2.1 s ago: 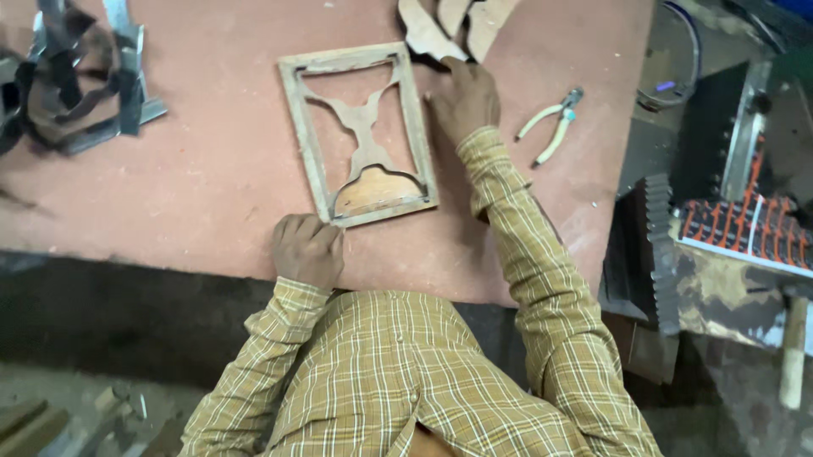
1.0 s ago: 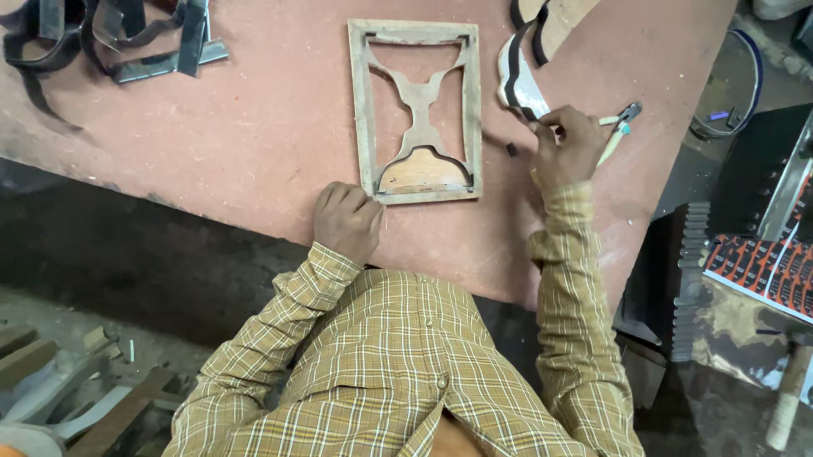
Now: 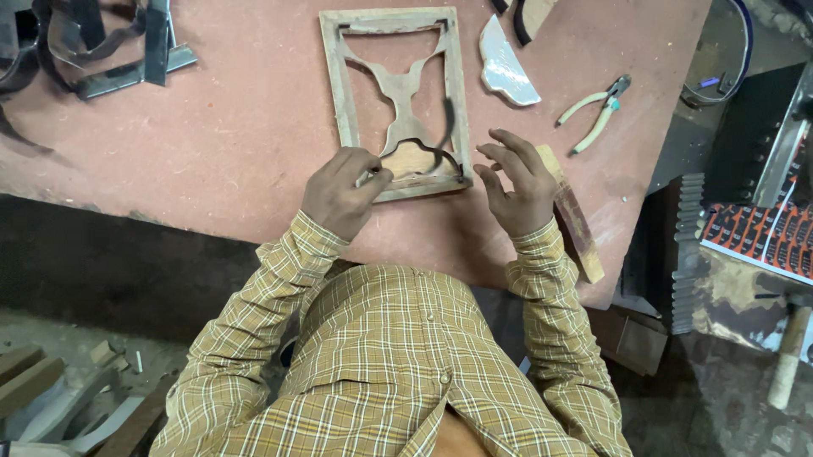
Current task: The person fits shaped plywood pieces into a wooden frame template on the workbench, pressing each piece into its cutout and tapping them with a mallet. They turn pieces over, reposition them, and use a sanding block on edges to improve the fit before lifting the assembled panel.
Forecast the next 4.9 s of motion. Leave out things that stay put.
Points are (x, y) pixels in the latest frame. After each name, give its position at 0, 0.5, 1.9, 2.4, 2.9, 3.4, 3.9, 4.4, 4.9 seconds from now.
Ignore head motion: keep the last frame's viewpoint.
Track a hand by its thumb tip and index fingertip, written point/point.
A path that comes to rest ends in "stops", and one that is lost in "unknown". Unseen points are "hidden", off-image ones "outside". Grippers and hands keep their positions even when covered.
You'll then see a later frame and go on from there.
rectangular wooden frame template: (398, 102) (398, 102) (395, 100) (390, 113) (355, 98) (375, 133) stops
shaped plywood piece: (506, 66) (506, 66) (506, 66) (506, 66) (499, 61) (472, 127) (345, 119) (399, 165) (396, 173)
bent dark metal strip: (441, 150) (442, 163) (418, 119) (547, 82) (550, 113) stops
left hand: (373, 184)/(384, 173) (371, 180)/(382, 171) (391, 217)/(387, 152) (318, 170)/(344, 144) (381, 173)/(384, 145) (415, 208)/(397, 149) (351, 145)/(326, 89) (375, 194)/(376, 143) (362, 193)/(381, 169)
right hand: (480, 166)/(484, 147) (455, 167)/(457, 137) (431, 138)/(434, 131) (550, 121)/(556, 117) (502, 96)/(529, 71) (443, 164)/(479, 154) (435, 204)/(427, 176) (434, 214)/(445, 203) (439, 204)/(468, 170)

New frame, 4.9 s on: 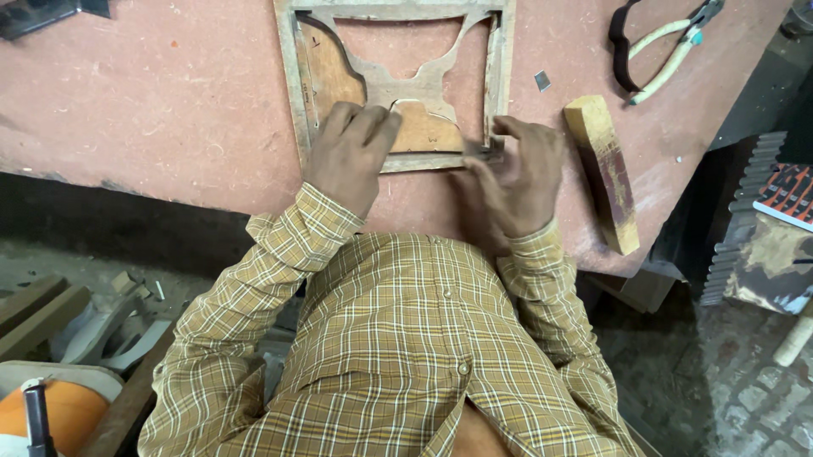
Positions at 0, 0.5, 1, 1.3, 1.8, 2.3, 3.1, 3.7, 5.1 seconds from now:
shaped plywood piece: (417, 129) (413, 126) (421, 125) (417, 124) (413, 124) (411, 122) (415, 122) (413, 120) (461, 52)
bent dark metal strip: (620, 51) (620, 51) (620, 51) (627, 7) (661, 100) (545, 162) (515, 201) (491, 238) (491, 238)
left hand: (373, 143)/(396, 115) (381, 145)/(395, 131) (371, 139)/(391, 118) (374, 137)/(388, 84) (370, 133)/(390, 84) (382, 138)/(388, 84) (377, 129)/(392, 102) (379, 136)/(388, 119) (443, 149)/(446, 109)
right hand: (463, 157)/(501, 117) (504, 165)/(531, 139) (652, 90)/(655, 77) (627, 16)/(643, 4) (698, 90)/(655, 79) (544, 166)/(548, 163) (520, 169)/(531, 145) (505, 179)/(515, 148) (479, 114)/(499, 59)

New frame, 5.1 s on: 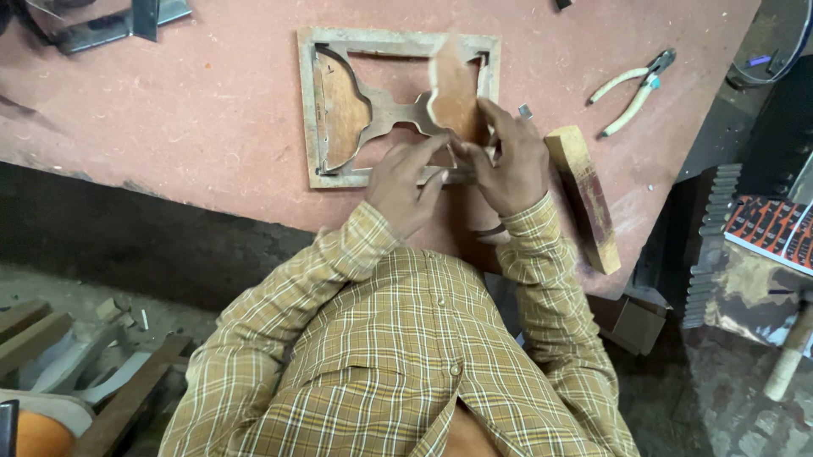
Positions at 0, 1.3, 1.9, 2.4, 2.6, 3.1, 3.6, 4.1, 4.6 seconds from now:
shaped plywood piece: (453, 89) (386, 74) (405, 80) (401, 73) stops
bent dark metal strip: (493, 231) (493, 231) (493, 231) (531, 223) (511, 195) (331, 87) (411, 90) (391, 100) (372, 87)
long wooden block mallet: (583, 199) (583, 199) (583, 199) (583, 199) (583, 199) (570, 191) (685, 173) (536, 36) (535, 69)
left hand: (437, 175)/(440, 139) (407, 152)/(403, 111) (403, 98)/(393, 50) (401, 26)/(380, 7) (384, 53)/(373, 19) (426, 108)/(432, 94) (401, 97)/(415, 90) (363, 56)/(373, 51) (341, 48)/(357, 31)
right hand: (470, 146)/(487, 98) (458, 86)/(436, 49) (533, 190)/(550, 187) (533, 226)/(538, 224) (512, 197)/(524, 190) (548, 177)/(604, 161) (720, 155)/(713, 133) (515, 25)/(527, 12) (475, 61)/(485, 42)

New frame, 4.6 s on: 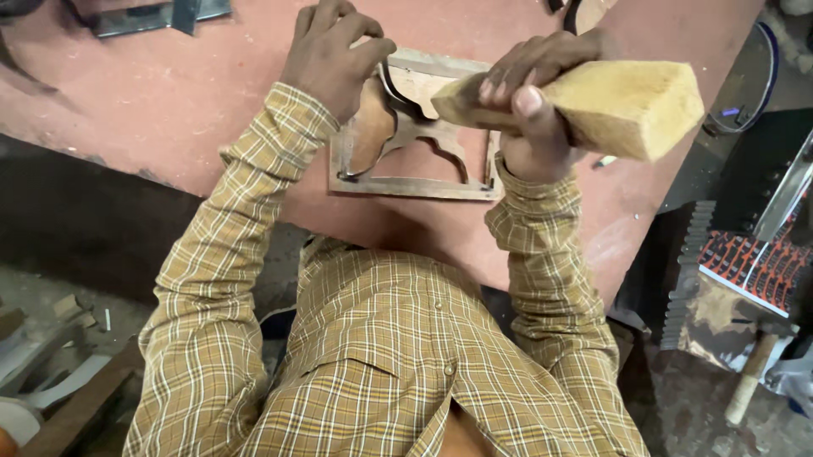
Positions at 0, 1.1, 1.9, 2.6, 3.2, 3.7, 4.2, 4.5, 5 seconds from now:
shaped plywood piece: hidden hidden hidden hidden outside outside (483, 36) (418, 200) (423, 222)
bent dark metal strip: (406, 104) (421, 116) stops
bent dark metal strip: hidden hidden hidden (542, 1) (542, 1) outside (460, 23) (397, 192) (423, 244)
long wooden block mallet: (569, 104) (567, 22) (572, 107) (518, 121) (560, 187) stops
left hand: (363, 64)/(380, 51) (374, 173)/(378, 159) (366, 184)/(372, 154) (344, 179)/(355, 149) (339, 190)/(347, 162) (343, 188)/(356, 158) (356, 187)/(364, 149) (382, 216)/(379, 172) (383, 231)/(387, 224)
right hand: (498, 90)/(508, 75) (516, 51)/(517, 19) (493, 89)/(497, 69) (481, 115)/(491, 105) (561, 101)/(572, 94) outside (469, 72)/outside (421, 226)/(413, 158) (446, 245)/(442, 214)

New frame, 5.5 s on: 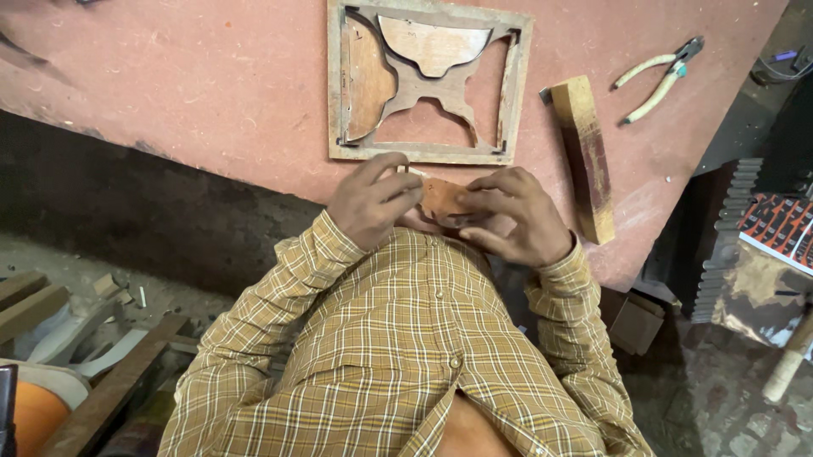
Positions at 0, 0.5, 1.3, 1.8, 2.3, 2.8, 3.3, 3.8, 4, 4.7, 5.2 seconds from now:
shaped plywood piece: outside outside outside outside outside (407, 103) (407, 109) (440, 103) (483, 88) (517, 81) (522, 99)
bent dark metal strip: (438, 221) (500, 97) (532, 66) (600, 45) (607, 67) stops
bent dark metal strip: outside outside outside outside outside (398, 89) (418, 87) (445, 84) (466, 74) (444, 90) (409, 9)
left hand: (407, 200)/(416, 190) (443, 134)/(445, 110) (436, 164)/(438, 152) (434, 165)/(440, 152) (413, 156)/(413, 132) (376, 150)/(350, 102) (382, 137)/(375, 101) (421, 140)/(405, 86) (463, 124)/(455, 67) (427, 102)/(419, 61) (453, 129)/(479, 81)
right hand: (465, 227)/(466, 196) (526, 147)/(526, 139) (542, 127)/(549, 115) (615, 71)/(619, 62) outside (436, 135)/(450, 76) (434, 142)/(450, 92) (461, 134)/(475, 85) (504, 117)/(506, 64) (510, 105)/(525, 82) (501, 120)/(513, 96)

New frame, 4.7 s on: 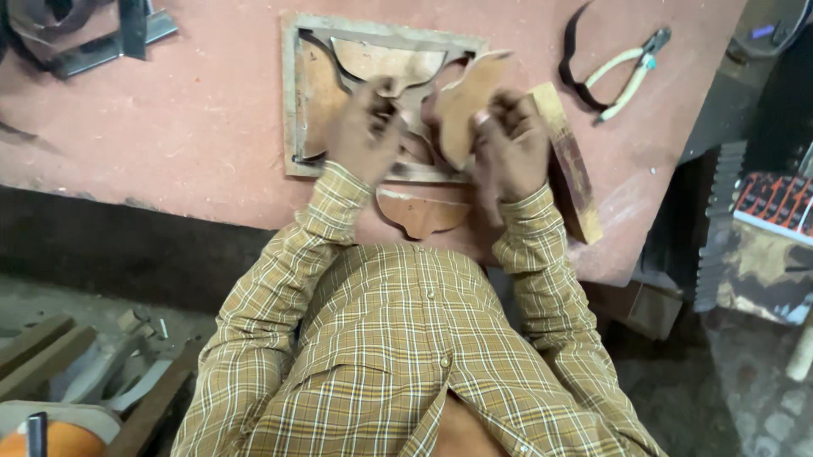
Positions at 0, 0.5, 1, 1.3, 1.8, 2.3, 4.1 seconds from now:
rectangular wooden frame template: (385, 99) (385, 99) (385, 99) (385, 99) (385, 99) (385, 99) (395, 49)
shaped plywood piece: (387, 62) (387, 62) (387, 62) (387, 62) (387, 62) (387, 62) (425, 41)
shaped plywood piece: (467, 107) (470, 123) (436, 110) (436, 108) (437, 110) (436, 111) (377, 64)
bent dark metal strip: (362, 80) (362, 80) (362, 80) (362, 80) (362, 80) (362, 80) (399, 42)
bent dark metal strip: (413, 112) (367, 42) (367, 42) (367, 42) (367, 42) (367, 42) (463, 29)
left hand: (403, 121)/(391, 83) (433, 143)/(451, 95) (402, 111)/(420, 90) (399, 113)/(423, 93) (404, 124)/(416, 110) (404, 127)/(410, 117) (359, 71)/(355, 32)
right hand: (486, 114)/(499, 90) (478, 130)/(488, 105) (425, 157)/(458, 114) (427, 157)/(455, 117) (428, 164)/(446, 139) (427, 169)/(438, 151) (408, 138)/(430, 94)

